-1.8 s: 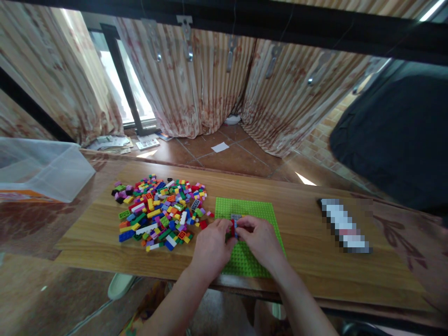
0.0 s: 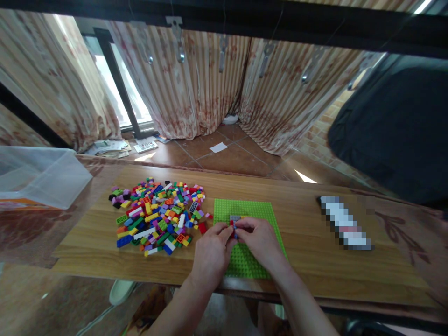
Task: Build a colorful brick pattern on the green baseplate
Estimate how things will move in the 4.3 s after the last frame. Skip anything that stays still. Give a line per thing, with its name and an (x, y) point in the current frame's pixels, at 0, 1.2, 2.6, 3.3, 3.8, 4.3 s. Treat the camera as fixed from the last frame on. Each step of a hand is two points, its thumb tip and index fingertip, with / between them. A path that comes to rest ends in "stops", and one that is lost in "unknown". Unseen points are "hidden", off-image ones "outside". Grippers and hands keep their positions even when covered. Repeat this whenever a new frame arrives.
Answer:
right hand: (237, 229)/(232, 228) (237, 230)/(232, 229) (236, 230)/(230, 228) (242, 219)/(238, 219) (239, 229)/(229, 225) (238, 234)/(227, 226)

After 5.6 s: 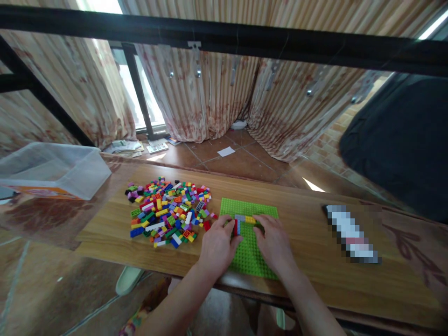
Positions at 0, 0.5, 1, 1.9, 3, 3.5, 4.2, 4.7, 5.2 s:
left hand: (239, 238)/(238, 225) (275, 266)/(282, 259) (264, 246)/(268, 251) (250, 242)/(259, 247) (233, 226)/(236, 219) (234, 228)/(237, 222) (236, 235)/(242, 223) (237, 232)/(243, 222) (202, 200)/(206, 197)

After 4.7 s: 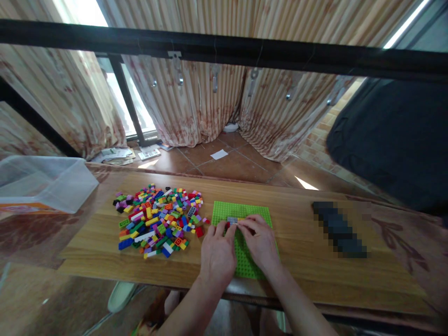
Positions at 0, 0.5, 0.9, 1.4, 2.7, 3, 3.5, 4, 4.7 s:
narrow white brick: hidden hidden hidden (165, 252) (171, 250) (172, 248) (200, 224) (206, 226) (207, 231)
narrow dark blue brick: hidden hidden hidden (163, 256) (170, 254) (170, 253) (204, 225) (215, 223) hidden
small green and yellow brick piece: hidden hidden hidden hidden hidden (180, 245) (198, 221) (202, 222) (206, 224)
left hand: (230, 238)/(235, 226) (192, 208)/(197, 204) (155, 204)/(161, 201) (127, 209)/(139, 204) (132, 208)/(141, 205) (137, 207)/(146, 205) (202, 224)/(206, 219) (209, 224)/(211, 221) (207, 226)/(210, 223)
right hand: (242, 224)/(237, 226) (254, 216)/(251, 216) (227, 228)/(222, 229) (184, 249)/(179, 245) (168, 257)/(172, 248) (170, 254)/(174, 246) (206, 220)/(200, 228) (215, 217)/(213, 220) (207, 222)/(206, 228)

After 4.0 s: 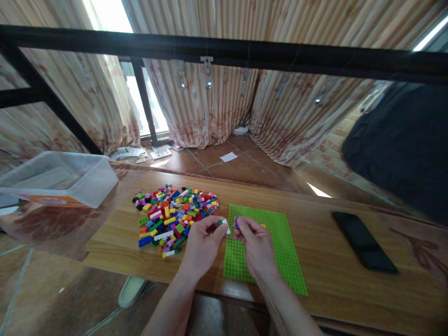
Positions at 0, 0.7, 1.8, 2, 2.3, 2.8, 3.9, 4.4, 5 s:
narrow white brick: (227, 228) (228, 233) (236, 226) (233, 230) (232, 225) (219, 235) hidden (208, 241) (210, 240)
narrow dark blue brick: (237, 225) hidden hidden hidden hidden (230, 243) (223, 232) stops
small green and yellow brick piece: (221, 223) (224, 225) (230, 233) (229, 239) (200, 249) stops
left hand: (230, 225)/(231, 223) (228, 227)/(229, 224) (229, 227)/(229, 224) (236, 225)/(232, 232) (237, 227)/(233, 237) (213, 226)/(213, 231) (207, 224)/(210, 225) (135, 206)/(134, 205) (143, 205)/(142, 203)
right hand: (236, 219)/(233, 222) (228, 223)/(225, 230) (236, 221)/(235, 229) (235, 222)/(233, 229) (232, 226)/(232, 231) (218, 238)/(216, 239) (224, 237)/(218, 231) (213, 241)/(207, 240) (184, 238)/(184, 230)

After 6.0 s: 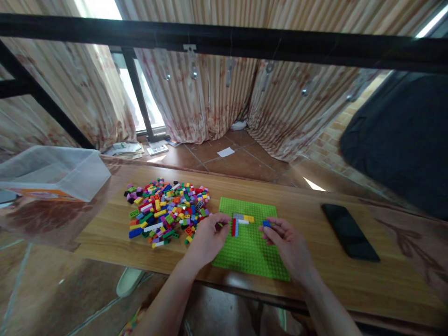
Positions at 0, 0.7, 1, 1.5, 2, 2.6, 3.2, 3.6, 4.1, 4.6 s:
wide blue brick: (267, 224) (248, 239) (247, 235) stops
left hand: (228, 226)/(235, 225) (227, 231)/(235, 227) (228, 235)/(235, 227) (229, 237)/(234, 226) (228, 237)/(234, 226) (237, 231)/(232, 223) (237, 230)/(232, 223) (237, 230)/(230, 221) (234, 227)/(231, 222) (230, 223)/(230, 221)
right hand: (263, 226)/(264, 221) (253, 240)/(247, 235) (253, 236)/(247, 233) (247, 238)/(243, 232) (247, 239)/(241, 233) (246, 238)/(240, 233) (244, 237)/(240, 233) (242, 236)/(240, 236) (247, 238)/(243, 230) (250, 230)/(248, 232)

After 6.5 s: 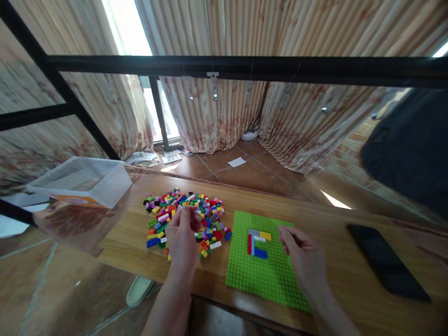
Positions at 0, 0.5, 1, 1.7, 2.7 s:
left hand: (189, 207)/(196, 211) (128, 216)/(133, 215) (103, 222)/(106, 221) (115, 219)/(117, 218) (134, 216)/(135, 213)
right hand: (279, 228)/(277, 233) (226, 239)/(223, 238) (210, 241)/(209, 239) (219, 235)/(219, 232) (212, 221)/(212, 221)

